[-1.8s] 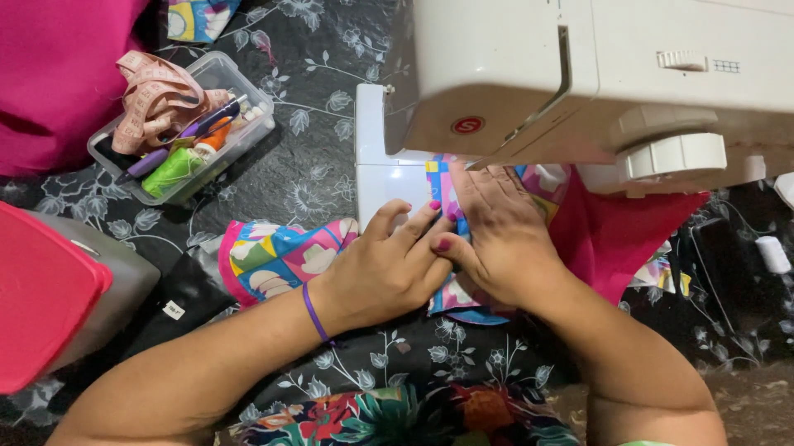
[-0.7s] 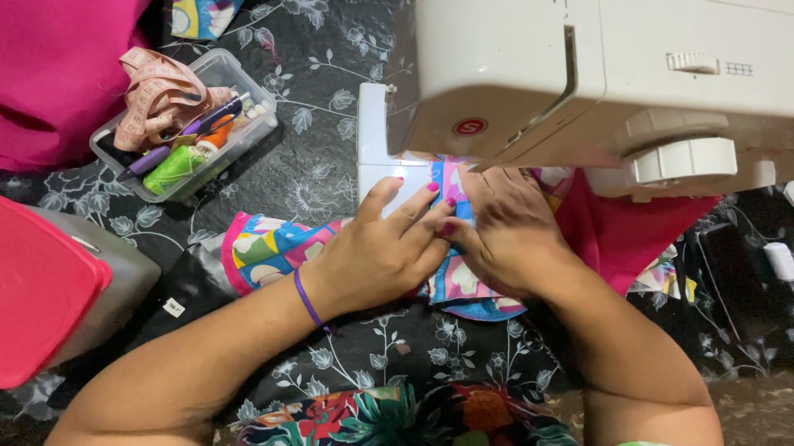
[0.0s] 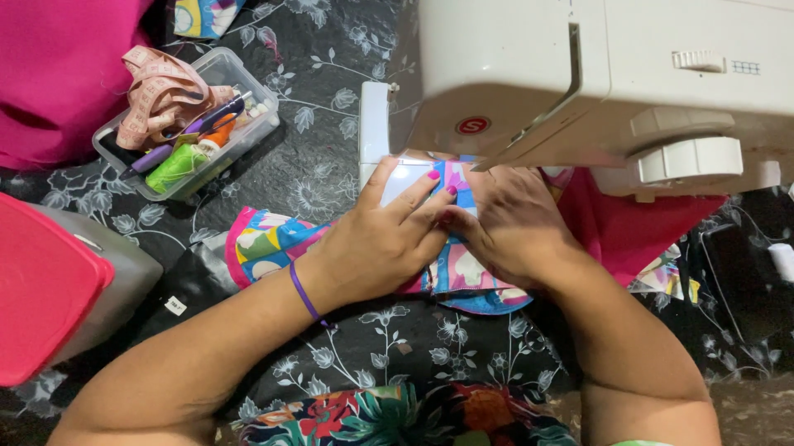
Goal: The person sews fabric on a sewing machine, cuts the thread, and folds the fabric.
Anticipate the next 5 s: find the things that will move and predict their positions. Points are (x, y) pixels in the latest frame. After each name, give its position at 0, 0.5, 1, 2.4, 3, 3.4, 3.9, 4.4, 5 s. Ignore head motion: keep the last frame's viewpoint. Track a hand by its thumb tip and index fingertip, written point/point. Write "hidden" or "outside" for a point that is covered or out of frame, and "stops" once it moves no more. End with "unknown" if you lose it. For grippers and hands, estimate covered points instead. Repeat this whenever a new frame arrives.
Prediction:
pink and teacup-print fabric piece: (474, 254) (473, 250) (475, 246) (501, 214) (495, 226) (492, 220) stops
left hand: (440, 233)/(443, 223) (435, 236)/(453, 209) (431, 231)/(445, 206) (446, 241)/(458, 229) (434, 257)/(446, 249) (437, 264)/(438, 260) (431, 260)/(435, 259) (426, 253)/(435, 250) (427, 253)/(436, 250)
right hand: (442, 212)/(472, 189) (438, 205)/(486, 214) (437, 195)/(482, 211) (449, 269)/(452, 254) (451, 279)/(445, 276) (458, 283)/(440, 273) (458, 284)/(438, 272) (464, 283)/(434, 268) (455, 272)/(431, 266)

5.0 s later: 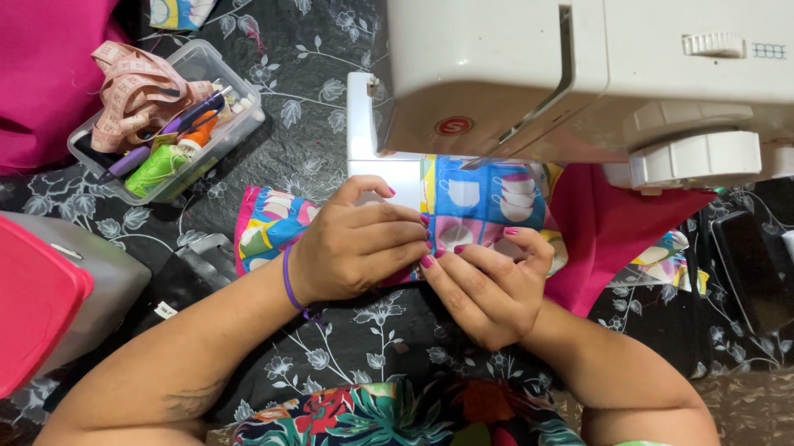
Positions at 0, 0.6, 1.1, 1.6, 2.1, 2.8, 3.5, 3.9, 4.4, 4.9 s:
pink and teacup-print fabric piece: (489, 213) (501, 204) (504, 196) (508, 194) (507, 196) (516, 192) (525, 196) (532, 198) (538, 200) (540, 204)
left hand: (421, 254)/(431, 250) (353, 89)/(373, 64) (376, 63)/(370, 57) (372, 44)/(355, 33) (358, 62)/(369, 64) (382, 20)/(358, 22) (362, 68)/(372, 46) (389, 55)/(380, 52) (381, 67)/(386, 64) (401, 45)/(383, 48)
right hand: (451, 272)/(427, 266) (438, 261)/(439, 256) (448, 260)/(445, 255) (452, 254)/(452, 248) (450, 245)/(450, 239) (450, 235)/(448, 234) (429, 252)/(451, 213) (407, 260)/(436, 207) (408, 264)/(438, 197) (407, 264)/(430, 188)

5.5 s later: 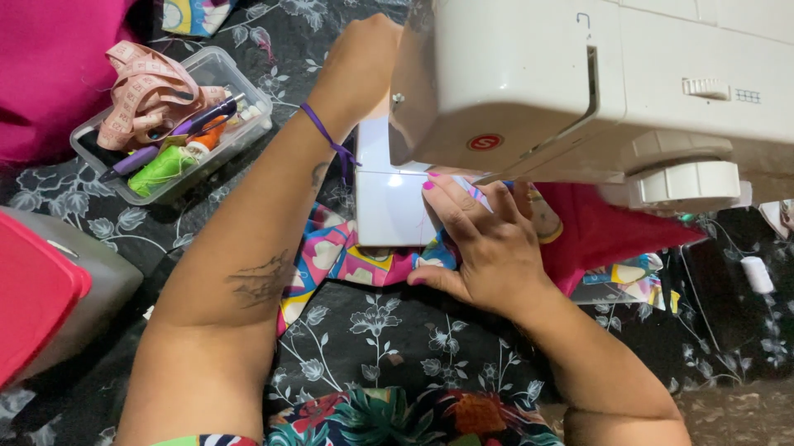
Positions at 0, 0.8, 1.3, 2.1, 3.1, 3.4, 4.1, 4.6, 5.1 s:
pink and teacup-print fabric piece: (531, 216) (530, 213) (496, 232) (483, 228) (455, 179) (428, 173) (350, 253) (297, 281) (278, 285)
left hand: (395, 71)/(388, 76) (394, 84)/(394, 84) (381, 80)/(383, 82) (371, 68)/(389, 63) (395, 201)/(397, 135) (461, 202)/(483, 178) (244, 240)/(288, 214) (427, 312)/(456, 273) (397, 316)/(404, 300)
right hand: (406, 280)/(431, 188) (407, 285)/(430, 194) (636, 255)/(648, 246) (621, 221)/(624, 228) (488, 91)/(491, 95) (473, 93)/(475, 75) (442, 287)/(445, 257) (479, 235)/(493, 234) (462, 195)/(451, 179)

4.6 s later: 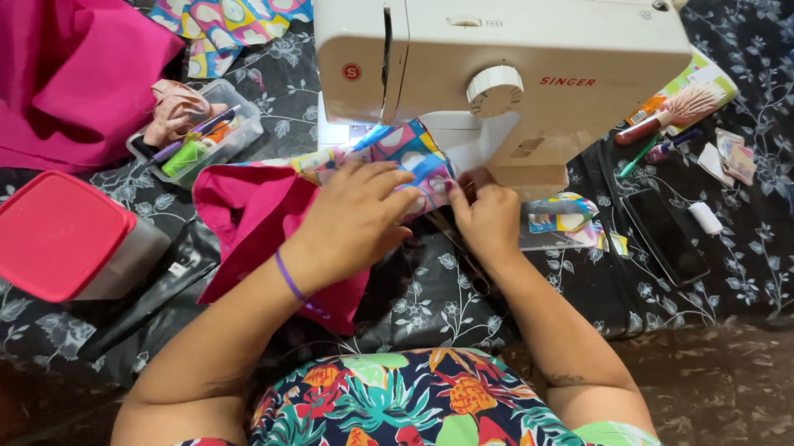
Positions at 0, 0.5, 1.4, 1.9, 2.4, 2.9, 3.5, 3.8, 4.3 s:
pink and teacup-print fabric piece: (304, 223) (288, 218) (290, 224) (291, 239) (283, 251) (284, 245) (284, 240) stops
metal scissors: (462, 254) (462, 254) (462, 254) (462, 254) (462, 254) (462, 254) (472, 245) (475, 234) (431, 280)
left hand: (406, 236)/(419, 191) (383, 243)/(388, 229) (353, 165)/(367, 160) (333, 206)/(332, 212) (318, 265)/(315, 274) (337, 293)/(339, 276) (354, 251)/(377, 243) (370, 237)/(386, 224) (375, 237)/(388, 202)
right hand: (449, 185)/(462, 184) (427, 150)/(420, 142) (429, 143)/(420, 133) (655, 41)/(677, 11) (673, 32)/(671, 17) (487, 267)/(491, 243) (499, 273)/(498, 251) (487, 270)/(488, 250) (428, 324)/(441, 287)

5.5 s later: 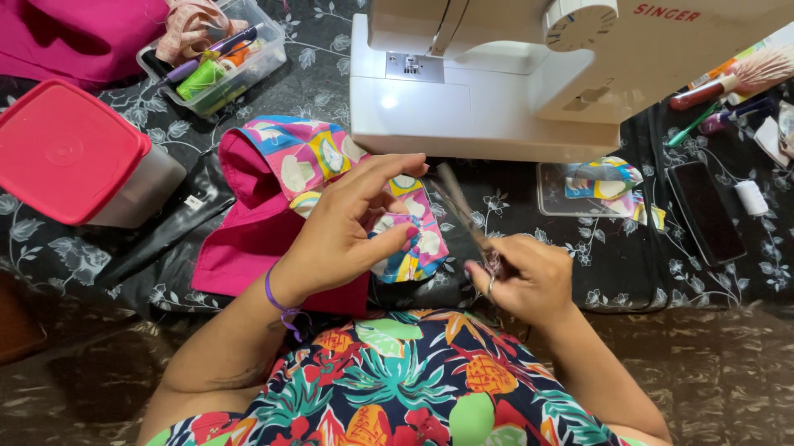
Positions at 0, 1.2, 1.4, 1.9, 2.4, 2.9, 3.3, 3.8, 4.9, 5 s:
pink and teacup-print fabric piece: (313, 208) (320, 194) (325, 198) (320, 197) (331, 181) (330, 165) (325, 162) (328, 163) (362, 179) (389, 172)
metal scissors: (478, 238) (470, 214) stops
left hand: (413, 226)/(423, 158) (255, 216)/(269, 209) (242, 225)/(253, 246) (230, 228)/(243, 251) (328, 190)/(272, 142) (290, 105)/(277, 128) (273, 107)/(259, 130) (278, 132)/(259, 103) (324, 212)/(404, 214) (293, 159)/(375, 161)
right hand: (470, 262)/(482, 251) (463, 213)/(461, 218) (460, 223)/(463, 227) (448, 236)/(457, 236) (449, 180)/(449, 171) (408, 204)/(415, 178) (446, 197)/(445, 191) (495, 173)/(497, 150) (435, 210)/(431, 168) (512, 204)/(498, 182)

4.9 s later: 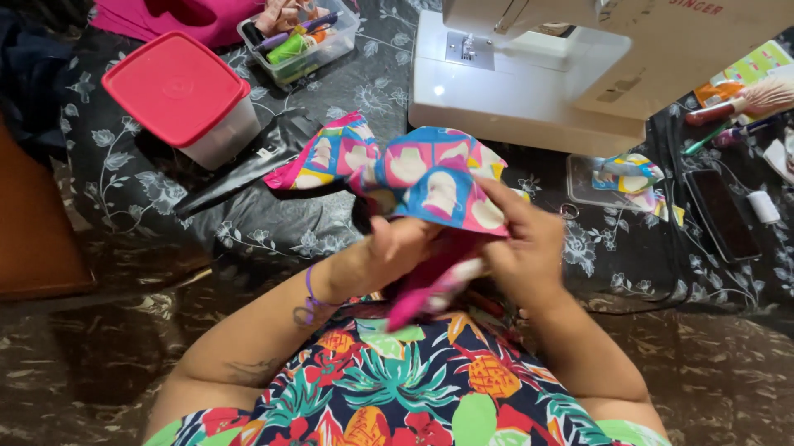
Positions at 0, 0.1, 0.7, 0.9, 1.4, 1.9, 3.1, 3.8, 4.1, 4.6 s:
pink and teacup-print fabric piece: (416, 186) (440, 182) (392, 106) (437, 66) (292, 145) (299, 141) (303, 149) (307, 145) (306, 137) (316, 140)
left hand: (380, 211)/(444, 223) (351, 166)/(420, 175) outside outside (76, 135)/(55, 112) (357, 218)/(359, 196) (313, 97)/(299, 84) unknown
right hand: (473, 222)/(474, 183) (547, 219)/(536, 198) (639, 189)/(632, 132) (651, 144)/(637, 116) (467, 261)/(461, 254) (448, 288)/(452, 277) (491, 195)/(496, 172) (494, 188)/(503, 168) (492, 176)/(515, 141) (501, 179)/(508, 141)

